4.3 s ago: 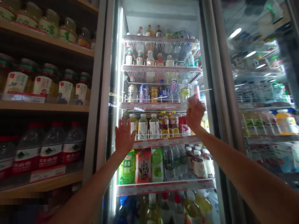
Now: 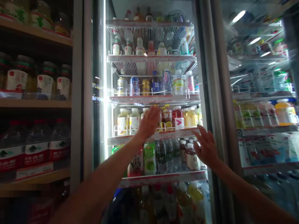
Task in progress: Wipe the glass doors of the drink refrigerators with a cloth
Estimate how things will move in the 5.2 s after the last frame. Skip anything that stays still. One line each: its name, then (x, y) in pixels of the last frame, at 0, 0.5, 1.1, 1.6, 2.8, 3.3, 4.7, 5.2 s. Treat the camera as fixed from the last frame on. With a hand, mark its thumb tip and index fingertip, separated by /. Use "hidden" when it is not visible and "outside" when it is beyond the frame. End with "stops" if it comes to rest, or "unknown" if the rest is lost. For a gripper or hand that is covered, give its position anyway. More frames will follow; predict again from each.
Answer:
crumpled beige cloth: (154, 112) (140, 144) (123, 184) (126, 149) (131, 113) (145, 125) (176, 120) (161, 135)
right hand: (194, 141)/(191, 130) (160, 151)/(152, 142) (154, 164)/(146, 157) (155, 161)/(147, 154) (165, 150)/(160, 139) (167, 150)/(164, 139) (171, 129)/(172, 117) (167, 143)/(162, 132)

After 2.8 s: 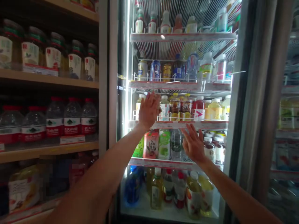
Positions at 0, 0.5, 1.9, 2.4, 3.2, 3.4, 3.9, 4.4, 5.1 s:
crumpled beige cloth: (154, 100) (167, 113) (202, 110) (183, 124) (211, 140) (205, 140) (233, 149) (233, 156) (217, 156)
left hand: (162, 117)/(166, 107) (166, 119)/(171, 110) (154, 139)/(146, 123) (154, 139)/(147, 123) (153, 139)/(149, 126) (154, 144)/(151, 133) (157, 155)/(154, 142) (158, 158)/(154, 146) (152, 167)/(149, 155)
right hand: (185, 139)/(182, 128) (188, 140)/(188, 129) (194, 120)/(199, 107) (188, 133)/(185, 121) (204, 147)/(205, 135) (201, 150)/(198, 139) (218, 157)/(224, 146) (219, 164)/(227, 154) (200, 164)/(200, 154)

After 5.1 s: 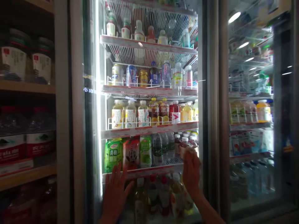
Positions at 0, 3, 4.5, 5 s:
crumpled beige cloth: (191, 154) (169, 126) (204, 101) (182, 87)
left hand: (130, 181)/(126, 168) (125, 151)/(116, 137) (126, 131)/(116, 119) (127, 119)/(119, 107)
right hand: (178, 166)/(177, 156) (171, 136)/(168, 125) (187, 107)/(190, 95) (176, 99)/(179, 88)

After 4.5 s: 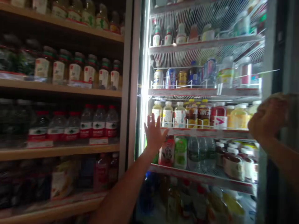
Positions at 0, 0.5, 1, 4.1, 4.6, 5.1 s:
crumpled beige cloth: (278, 103) (236, 85) (192, 92) (137, 83) (164, 84) (194, 98)
left hand: (167, 129)/(158, 117) (168, 118)/(162, 107) (172, 109)/(166, 99) (151, 95)/(157, 91) (172, 95)/(181, 88) (180, 99)/(189, 96)
right hand: (243, 110)/(250, 96) (226, 100)/(231, 88) (207, 99)/(200, 88) (226, 115)/(227, 105) stops

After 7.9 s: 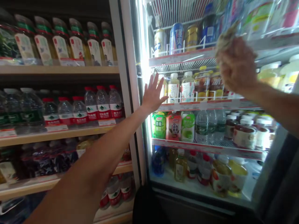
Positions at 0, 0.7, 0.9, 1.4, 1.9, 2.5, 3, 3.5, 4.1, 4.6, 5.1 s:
crumpled beige cloth: (229, 45) (226, 38) (188, 96) (239, 55) outside (231, 115) (218, 81) (188, 113) (160, 98) (142, 105) (188, 117)
left hand: (172, 98)/(164, 80) (175, 104)/(167, 88) (175, 105)/(168, 89) (180, 111)/(176, 97) (192, 112)/(188, 95) (192, 127)/(195, 115) (190, 134)/(190, 123) (170, 135)/(169, 125) (153, 134)/(152, 124) (146, 134)/(142, 122) (173, 116)/(169, 103)
right hand: (218, 80)/(212, 67) (211, 76)/(207, 61) (198, 94)/(187, 84) (228, 89)/(221, 78) (294, 90)/(297, 71) (236, 120)/(228, 107) (213, 115)/(208, 102) (194, 126)/(185, 115) (167, 116)/(160, 107) (153, 119)/(142, 114) (200, 116)/(190, 110)

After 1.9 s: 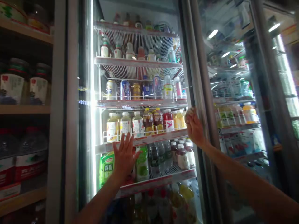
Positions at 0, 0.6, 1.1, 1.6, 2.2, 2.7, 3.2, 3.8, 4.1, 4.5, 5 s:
crumpled beige cloth: (191, 115) (166, 148) (154, 123) (137, 152) (108, 140) (82, 152) (136, 157) (163, 148) (175, 144) (195, 137) (179, 170)
left hand: (139, 150)/(134, 136) (141, 166)/(143, 152) (140, 175)/(140, 161) (119, 183)/(118, 170) (96, 190)/(96, 175) (83, 195)/(78, 178) (121, 159)/(117, 145) (145, 159)/(142, 145) (150, 161)/(146, 147) (165, 169)/(163, 155) (161, 177)/(160, 163)
right hand: (189, 129)/(186, 119) (170, 152)/(163, 143) (155, 150)/(150, 140) (142, 165)/(133, 155) (115, 159)/(106, 151) (98, 167)/(81, 164) (147, 153)/(137, 149) (169, 157)/(161, 150) (179, 157)/(172, 149) (192, 153)/(191, 142) (183, 172)/(177, 162)

